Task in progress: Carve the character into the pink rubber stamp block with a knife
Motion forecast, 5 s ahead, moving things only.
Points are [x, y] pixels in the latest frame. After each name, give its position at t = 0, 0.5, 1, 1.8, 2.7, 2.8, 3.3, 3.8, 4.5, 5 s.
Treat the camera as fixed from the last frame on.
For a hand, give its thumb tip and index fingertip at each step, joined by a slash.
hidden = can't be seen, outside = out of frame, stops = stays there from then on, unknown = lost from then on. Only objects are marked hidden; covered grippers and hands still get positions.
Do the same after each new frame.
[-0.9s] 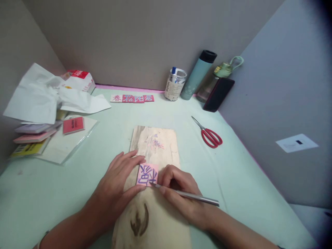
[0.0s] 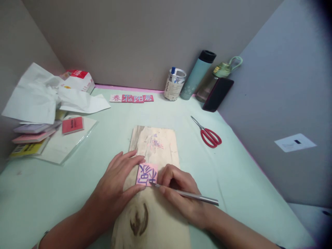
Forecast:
silver craft knife: [184, 194] [184, 196] [184, 195] [184, 196] [185, 197] [185, 198] [184, 192] [184, 191] [185, 190] [187, 183]
right hand: [163, 188]/[169, 193] [162, 190]/[170, 195] [162, 189]/[170, 193] [162, 190]/[170, 194] [164, 189]/[171, 196] [164, 190]/[171, 197] [162, 187]/[170, 191] [162, 187]/[170, 191] [162, 188]/[170, 191] [162, 175]/[163, 177]

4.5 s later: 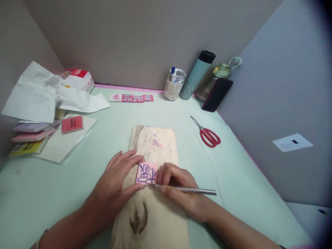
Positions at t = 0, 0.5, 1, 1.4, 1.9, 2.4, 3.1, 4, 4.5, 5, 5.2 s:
silver craft knife: [184, 189] [186, 182] [187, 175] [189, 183] [188, 180] [179, 181] [175, 184] [175, 184] [175, 184] stops
left hand: [141, 179]/[142, 160] [139, 177]/[141, 158] [132, 179]/[147, 162] [147, 187]/[144, 158] [145, 184]/[147, 161] stops
right hand: [161, 187]/[170, 190] [161, 174]/[162, 176] [161, 176]/[159, 177] [158, 179]/[161, 182] [158, 174]/[161, 177] [153, 174]/[155, 181] [150, 175]/[153, 183] [151, 174]/[155, 183] [152, 176]/[156, 185] [153, 177]/[159, 185] [153, 178]/[160, 186]

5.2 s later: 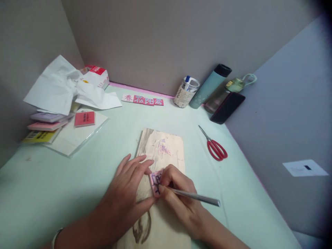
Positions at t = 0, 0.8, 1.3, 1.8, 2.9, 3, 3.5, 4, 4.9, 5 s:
pink rubber stamp block with purple character: [157, 184] [154, 178] [154, 179] [153, 178] [150, 174] [150, 177] stops
silver craft knife: [187, 194] [188, 202] [189, 206] [192, 220] [191, 206] [192, 209] [195, 197] [192, 219] [193, 224] [193, 224]
left hand: [150, 187]/[154, 165] [148, 185]/[156, 165] [142, 183]/[156, 166] [144, 182]/[151, 168] [139, 181]/[148, 164] [139, 179]/[147, 165] [139, 182]/[152, 163] [142, 182]/[151, 163] [147, 183]/[152, 166] [147, 183]/[152, 166]
right hand: [162, 185]/[169, 195] [164, 191]/[170, 202] [162, 192]/[169, 203] [166, 194]/[171, 203] [165, 194]/[175, 201] [164, 194]/[172, 201] [164, 189]/[162, 192] [163, 201]/[166, 207] [168, 200]/[173, 213] [168, 200]/[173, 213]

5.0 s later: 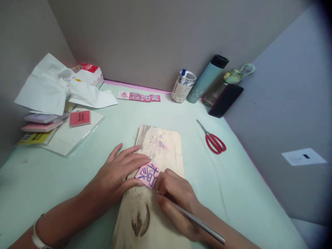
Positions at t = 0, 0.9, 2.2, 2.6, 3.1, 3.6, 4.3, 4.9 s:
silver craft knife: [189, 216] [191, 210] [190, 196] [192, 194] [191, 194] [190, 200] [189, 195] [188, 194]
left hand: [144, 179]/[150, 162] [144, 183]/[144, 165] [145, 184]/[147, 164] stops
right hand: [164, 194]/[169, 207] [167, 193]/[171, 201] [165, 188]/[173, 195] [166, 183]/[174, 190] [166, 183]/[174, 189] [166, 189]/[174, 196] [164, 180]/[170, 188] [164, 180]/[171, 188]

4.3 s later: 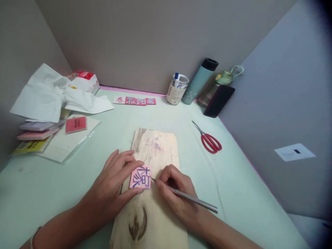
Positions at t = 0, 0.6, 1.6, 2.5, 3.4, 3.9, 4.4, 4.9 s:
pink rubber stamp block with purple character: [141, 178] [141, 178] [140, 177] [140, 179] [140, 178] [140, 176] [138, 178] [136, 184]
silver craft knife: [184, 195] [183, 194] [183, 196] [184, 196] [191, 193] [193, 201] [192, 203] [196, 199]
left hand: [141, 183]/[144, 166] [142, 184]/[144, 166] [142, 185]/[143, 166] [142, 183]/[140, 170] [142, 184]/[139, 168] [141, 184]/[139, 164] [139, 183]/[138, 164] [136, 187]/[136, 171]
right hand: [160, 181]/[165, 189] [159, 182]/[166, 189] [160, 186]/[167, 192] [159, 184]/[168, 191] [162, 182]/[171, 188] [161, 192]/[172, 194] [159, 192]/[169, 194] [164, 186]/[163, 182]

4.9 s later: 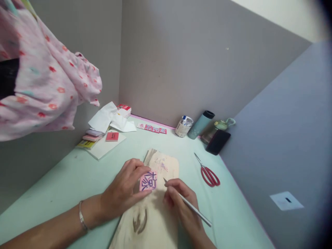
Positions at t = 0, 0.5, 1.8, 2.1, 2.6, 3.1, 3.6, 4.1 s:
pink rubber stamp block with purple character: [148, 181] [159, 189] [150, 194] [149, 188] [148, 189] [153, 189] stops
silver craft knife: [187, 202] [184, 208] [168, 211] [172, 209] [176, 207] [178, 204] stops
left hand: [147, 185]/[151, 171] [158, 193]/[162, 180] [152, 200]/[154, 184] [150, 195]/[151, 180] [150, 194]/[150, 177] [149, 195]/[154, 179] stops
right hand: [167, 185]/[166, 188] [162, 194]/[171, 187] [159, 198]/[163, 195] [162, 200]/[165, 193] [161, 197]/[165, 193] [162, 195]/[167, 189] stops

